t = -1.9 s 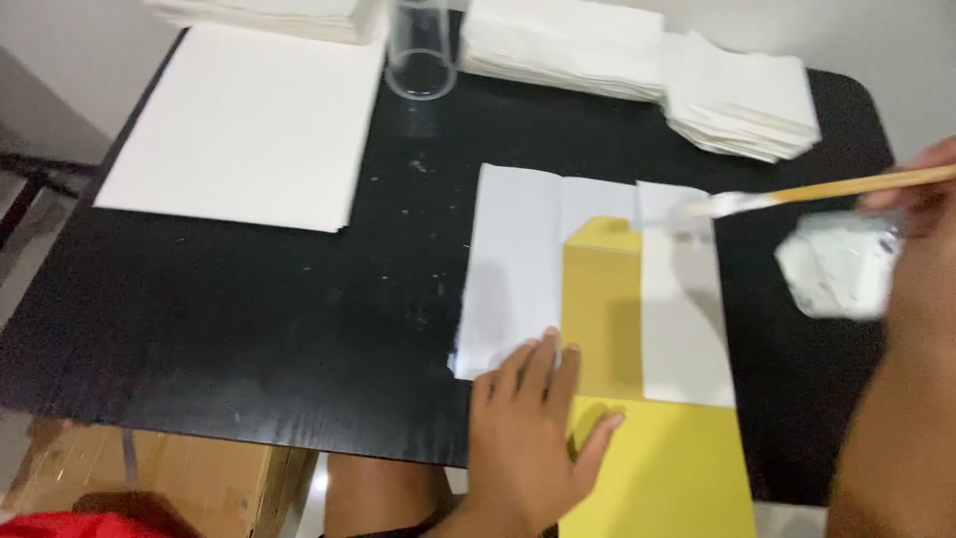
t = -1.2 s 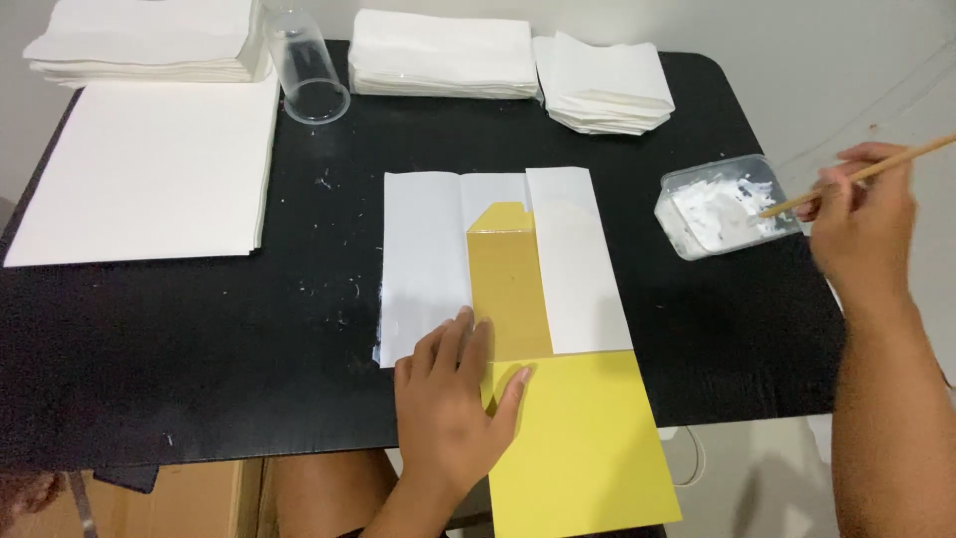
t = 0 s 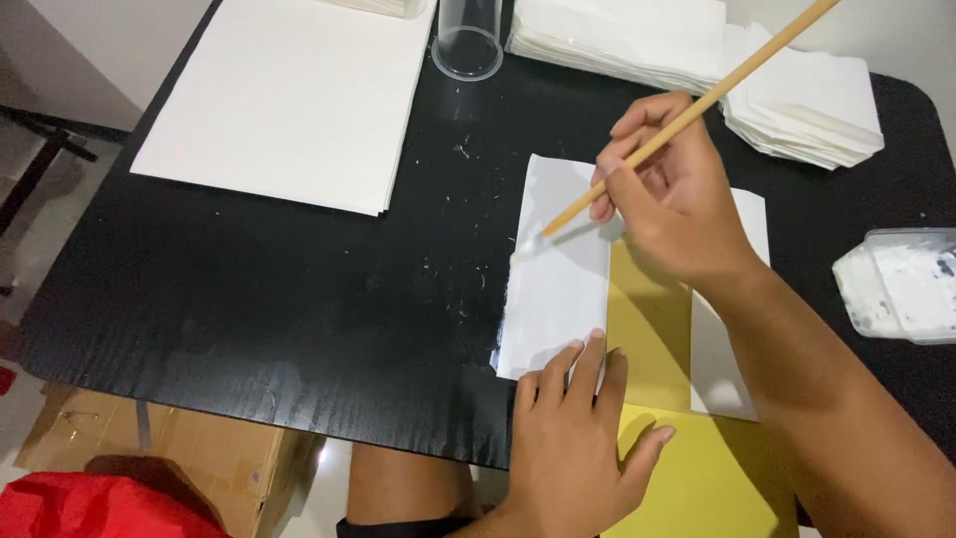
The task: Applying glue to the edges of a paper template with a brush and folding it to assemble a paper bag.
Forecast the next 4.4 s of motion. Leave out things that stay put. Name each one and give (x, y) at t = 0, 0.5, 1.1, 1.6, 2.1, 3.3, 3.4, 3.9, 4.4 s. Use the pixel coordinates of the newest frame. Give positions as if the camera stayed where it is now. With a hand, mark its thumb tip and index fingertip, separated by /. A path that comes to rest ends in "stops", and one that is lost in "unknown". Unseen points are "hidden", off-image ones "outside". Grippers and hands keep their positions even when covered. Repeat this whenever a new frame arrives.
wooden glue brush: (683, 121) (677, 111) (684, 109) (755, 71) outside (817, 145) (753, 138) (717, 99) (703, 63)
left hand: (667, 425)/(618, 360) (668, 428)/(618, 358) (673, 429)/(621, 359) (667, 428)/(618, 357) (649, 422)/(629, 360) stops
right hand: (606, 154)/(621, 134) (613, 136)/(630, 116) (621, 134)/(640, 116) (675, 93)/(705, 80) outside (725, 160)/(748, 143) (668, 156)/(686, 140) (638, 123)/(653, 110) (630, 88)/(645, 78)

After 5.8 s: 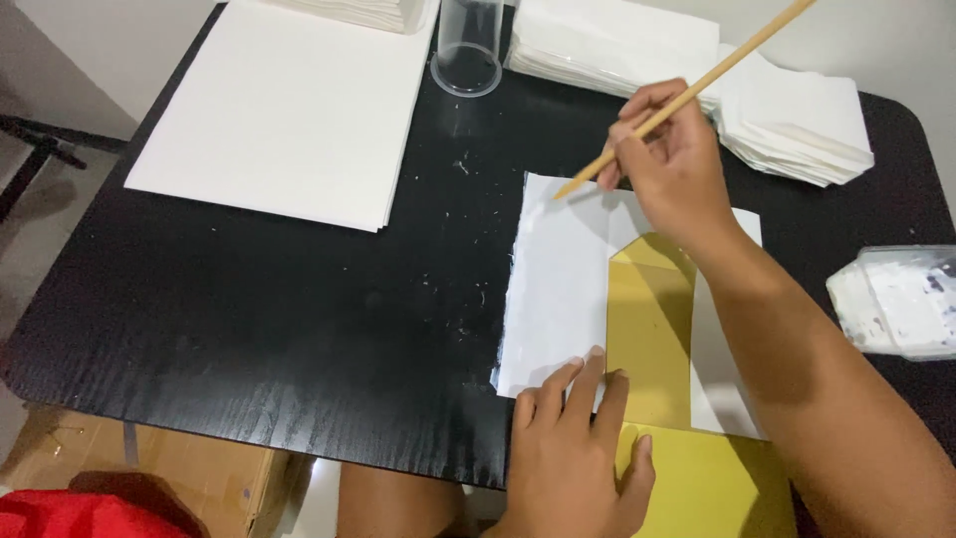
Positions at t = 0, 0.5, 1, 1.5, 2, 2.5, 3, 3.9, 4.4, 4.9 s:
wooden glue brush: (681, 99) outside outside outside stops
white paper sheet (bag): (590, 296) (590, 296) (590, 296) (590, 296) (590, 296) (610, 288) (620, 293) (623, 300) (664, 312) (688, 315)
left hand: (648, 446)/(625, 377) (652, 437)/(638, 380) (666, 436)/(645, 375) (676, 445)/(655, 385) (668, 421)/(625, 349) (615, 206)/(599, 176) (587, 206)/(566, 171) (617, 289)/(552, 225) (681, 380)/(591, 297) (680, 432)/(636, 342)
right hand: (618, 123)/(633, 114) outside outside outside (687, 262)/(701, 219) (696, 261)/(705, 227) (702, 264)/(709, 227) (721, 257)/(727, 217) (775, 238)/(757, 206) (770, 239)/(756, 200)

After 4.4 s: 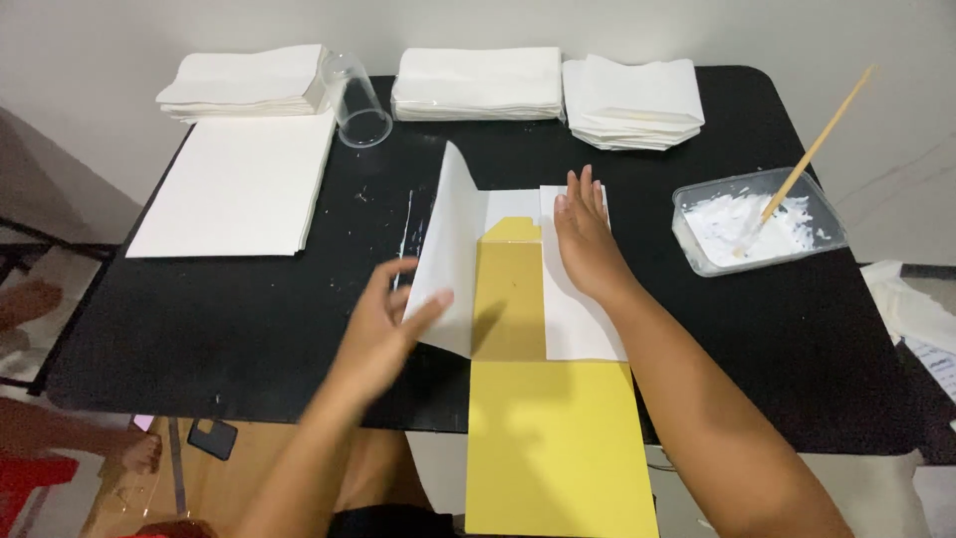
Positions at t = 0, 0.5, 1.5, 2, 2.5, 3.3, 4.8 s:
white paper sheet (bag): (493, 269) (529, 272) (545, 274) (550, 274) stops
left hand: (451, 301)/(416, 264) (499, 354)/(454, 291) (530, 353)/(541, 312) (555, 314)/(552, 264) (548, 246)/(542, 207) (597, 399)/(575, 311) (562, 400)/(558, 356)
right hand: (563, 194)/(572, 175) (565, 196)/(577, 172) (582, 191)/(579, 172) (598, 184)/(586, 170) (618, 178)/(596, 167) (578, 190)/(583, 167) (565, 197)/(580, 171)

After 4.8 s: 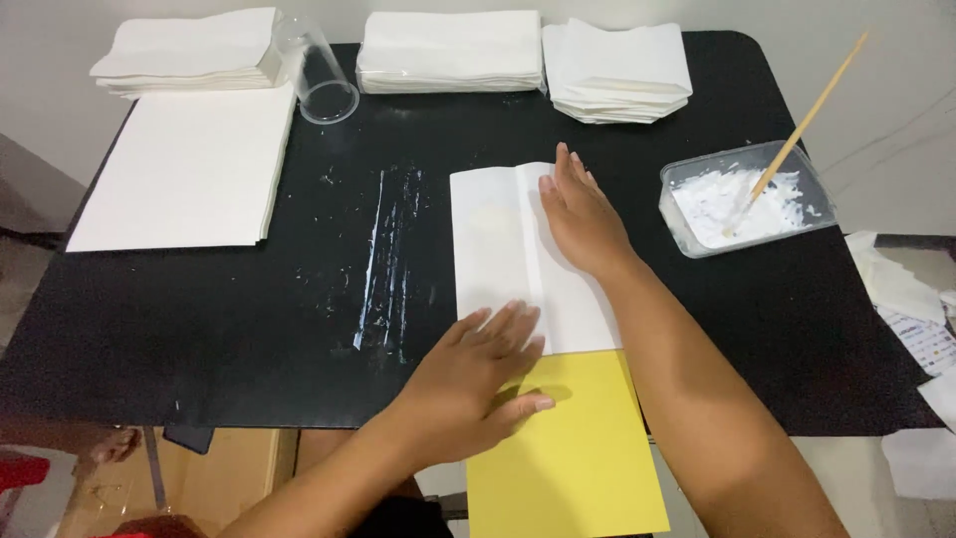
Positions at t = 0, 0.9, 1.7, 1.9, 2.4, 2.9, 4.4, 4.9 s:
white paper sheet (bag): (535, 259) (537, 263) (535, 262) (535, 257) (527, 241) (521, 239) (521, 252) (521, 254)
yellow cardboard template: (553, 374) (553, 374) (549, 378) (549, 377) (541, 365) (529, 348) stops
left hand: (546, 398)/(541, 350) (544, 223)/(529, 185) (479, 253)/(440, 206) (482, 244)/(436, 194) (472, 212)/(438, 172) (475, 226)/(458, 194) (491, 226)/(501, 196) (509, 224)/(507, 196)
right hand: (547, 179)/(562, 149) (562, 167)/(563, 155) (573, 204)/(593, 174) (573, 206)/(603, 170) (566, 190)/(597, 154) (555, 210)/(567, 190) (548, 218)/(534, 191) (526, 229)/(526, 198)

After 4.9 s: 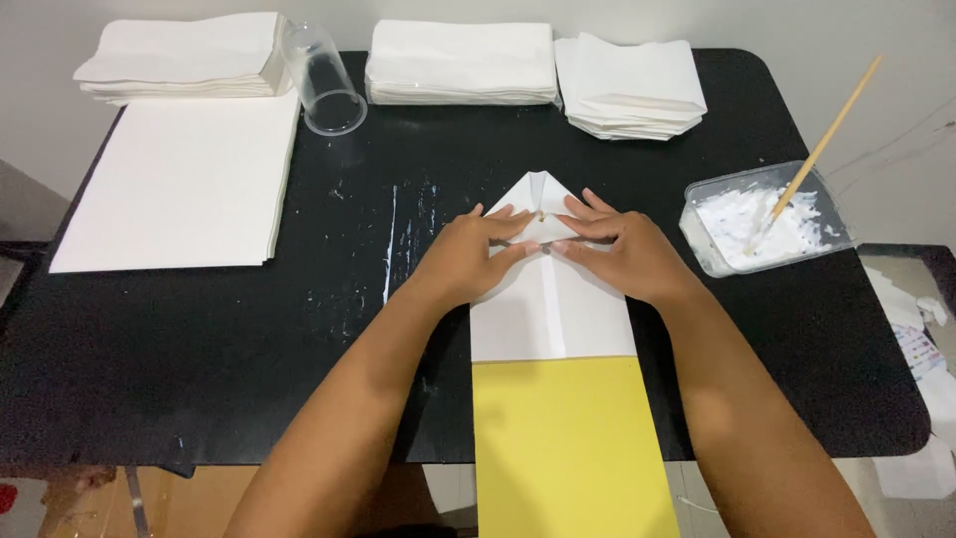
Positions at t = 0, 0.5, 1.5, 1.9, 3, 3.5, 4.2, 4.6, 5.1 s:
left hand: (538, 246)/(533, 216) (544, 264)/(545, 230) (538, 292)/(550, 253) (546, 294)/(555, 260) (548, 314)/(567, 285) (537, 278)/(548, 259) (538, 275)/(550, 265) (542, 268)/(552, 253) (539, 254)/(549, 241)
right hand: (555, 251)/(553, 218) (551, 264)/(547, 238) (552, 289)/(543, 270) (558, 273)/(545, 265) (566, 244)/(550, 210) (594, 246)/(555, 225) (558, 278)/(550, 265) (555, 266)/(551, 256) (552, 255)/(550, 246)

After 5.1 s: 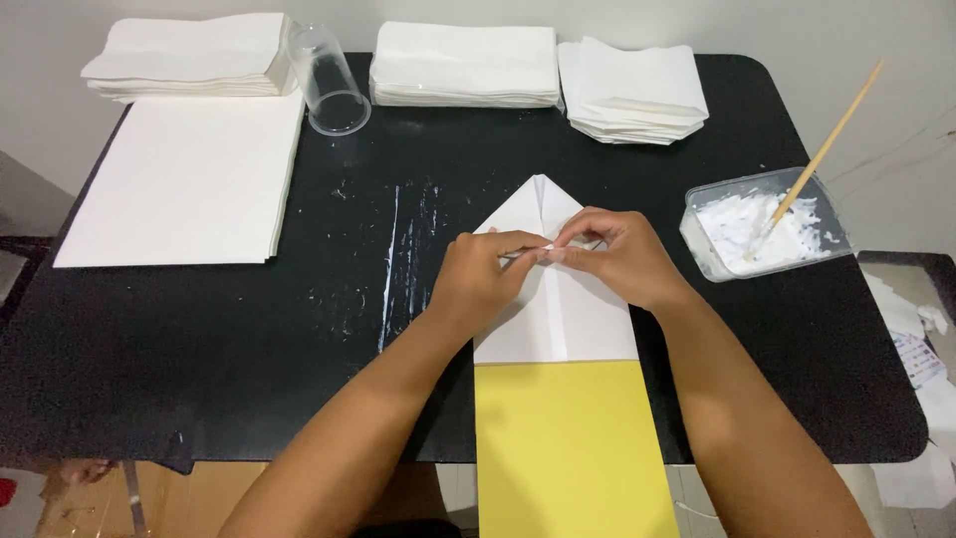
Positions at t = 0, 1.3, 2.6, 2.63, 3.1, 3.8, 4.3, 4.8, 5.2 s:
white paper sheet (bag): (550, 278) (555, 284) (560, 289) (560, 288) (561, 285) (560, 287) (558, 286) (557, 287) (556, 297)
yellow cardboard template: (557, 380) (571, 387) (577, 391) (576, 392) (578, 388) (575, 389) (577, 389) (573, 391) (558, 407)
left hand: (540, 256)/(550, 243) (543, 262)/(547, 227) (564, 287)/(560, 203) (564, 286)/(560, 204) (559, 353)/(572, 308) (528, 293)/(560, 263) (527, 278)/(544, 256) (529, 280)/(538, 262) (545, 290)/(551, 273)
right hand: (553, 257)/(551, 247) (554, 256)/(547, 218) (578, 252)/(566, 209) (578, 255)/(567, 211) (596, 253)/(572, 210) (594, 269)/(569, 213) (570, 277)/(558, 227) (553, 277)/(546, 267) (562, 270)/(553, 270)

